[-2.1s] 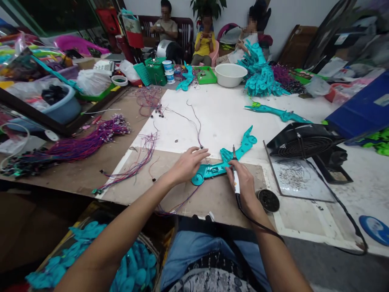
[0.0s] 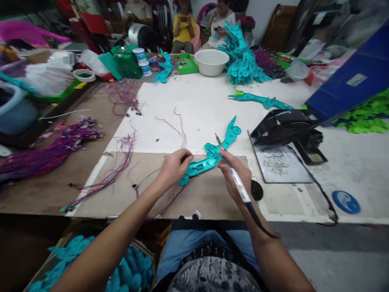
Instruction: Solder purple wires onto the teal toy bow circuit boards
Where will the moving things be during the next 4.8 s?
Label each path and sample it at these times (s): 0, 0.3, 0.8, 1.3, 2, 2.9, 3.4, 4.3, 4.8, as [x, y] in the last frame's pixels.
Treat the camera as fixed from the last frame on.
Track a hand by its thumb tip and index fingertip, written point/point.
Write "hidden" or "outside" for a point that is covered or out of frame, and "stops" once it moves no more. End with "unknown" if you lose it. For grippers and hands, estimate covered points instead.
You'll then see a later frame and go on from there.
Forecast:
white soldering iron: [237, 180] [313, 189] [294, 178] [278, 186] [251, 202] [251, 202] [261, 203] [244, 201] [250, 200]
purple wire harness: [183, 149] [184, 154] [183, 157] [181, 160] [187, 159] stops
left hand: [192, 157]/[194, 159] [194, 164]/[195, 165] [198, 165]/[197, 166] [197, 170]/[198, 171] [204, 168]/[204, 170] stops
right hand: [224, 163]/[220, 154] [294, 170]/[290, 168] [281, 163]/[277, 160] unknown

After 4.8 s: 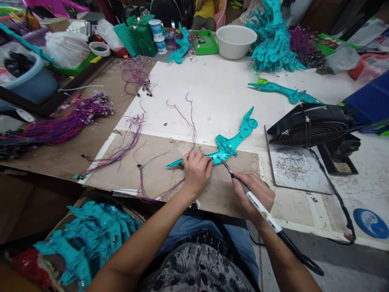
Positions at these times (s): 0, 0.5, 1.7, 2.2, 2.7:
white soldering iron: [255, 201] [278, 210] [290, 203] [255, 163] [192, 118]
plain teal toy bow shell: [227, 148] [227, 149] [226, 147] [204, 126] [182, 152]
purple wire harness: [194, 147] [194, 147] [193, 142] [176, 161] [166, 199]
left hand: [212, 160]/[211, 162] [212, 160]/[211, 161] [196, 164]/[192, 148] [174, 142]/[172, 123] [135, 163]/[152, 140]
right hand: [235, 181]/[231, 175] [256, 186]/[254, 179] [269, 178]/[265, 166] [234, 147]/[233, 141] [179, 140]/[166, 116]

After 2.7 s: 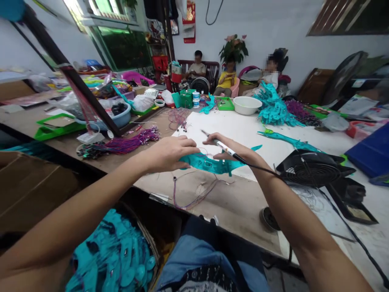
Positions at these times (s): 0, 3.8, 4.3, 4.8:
white soldering iron: [224, 147] hidden [358, 230] [332, 225]
teal toy bow with green tips: [295, 143] [303, 140] [262, 140] [229, 148]
left hand: [191, 166]/[202, 155] [266, 135]/[268, 134] [228, 141]/[228, 139] [196, 152]/[200, 147]

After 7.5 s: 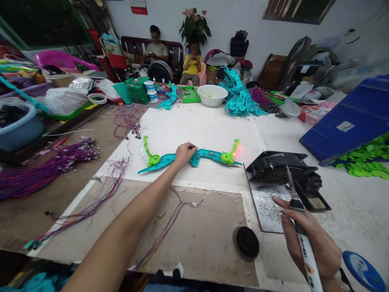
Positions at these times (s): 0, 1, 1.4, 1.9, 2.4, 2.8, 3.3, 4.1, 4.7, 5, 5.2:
white soldering iron: [305, 242] [274, 222] [259, 211] [233, 181] [226, 166] [216, 157] [216, 154] [217, 158] [215, 158] stops
teal toy bow with green tips: [195, 157] [195, 157] [195, 157] [196, 163] [198, 165] stops
left hand: [196, 148]/[196, 149] [193, 144]/[196, 144] [197, 152]/[197, 153] [197, 160]/[200, 159] unknown
right hand: [280, 214]/[281, 209] [257, 202]/[254, 199] [244, 194]/[240, 190] [225, 172]/[220, 168] [219, 157]/[214, 153] [210, 151]/[206, 147] [208, 153]/[206, 146] [208, 156]/[207, 149] stops

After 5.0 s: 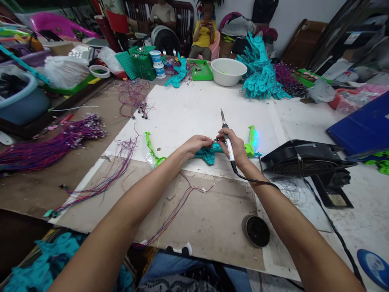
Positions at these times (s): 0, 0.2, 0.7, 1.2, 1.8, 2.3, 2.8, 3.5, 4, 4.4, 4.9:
white soldering iron: [229, 144] [227, 145] [230, 143] [233, 144] [258, 168] [254, 177] [248, 175] [247, 176] [263, 174] [244, 164] [234, 152]
left hand: [214, 143]/[213, 144] [214, 142]/[213, 144] [217, 143]/[216, 143] [218, 144]/[219, 143] [217, 145]/[218, 146] [214, 148]/[215, 149] [214, 147]/[213, 148] [213, 150]/[213, 151] [212, 148]/[211, 150] [214, 150]/[214, 152] [217, 150]/[216, 153]
right hand: [219, 141]/[219, 133] [219, 140]/[218, 134] [222, 139]/[222, 132] [222, 141]/[225, 133] [238, 154]/[236, 146] [236, 163]/[232, 160] [231, 162]/[227, 158] [230, 163]/[225, 159] [241, 161]/[234, 161] [232, 153]/[226, 148] [221, 148]/[221, 140]

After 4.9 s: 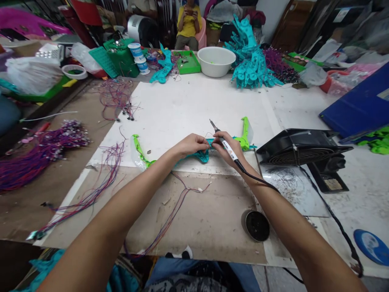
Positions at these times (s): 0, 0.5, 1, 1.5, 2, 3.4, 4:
white soldering iron: [228, 148] [241, 153] [245, 163] [238, 160] [248, 160] [227, 156] [230, 153]
left hand: [210, 147]/[209, 150] [208, 146]/[209, 149] [203, 143]/[203, 145] [202, 143]/[202, 145] [202, 143]/[201, 146] [197, 153]/[198, 154] [199, 175]/[201, 174]
right hand: [215, 145]/[213, 136] [225, 141]/[223, 136] [226, 151]/[222, 151] [220, 149]/[216, 148] [228, 147]/[223, 147] [221, 149]/[214, 143] [222, 148]/[217, 138]

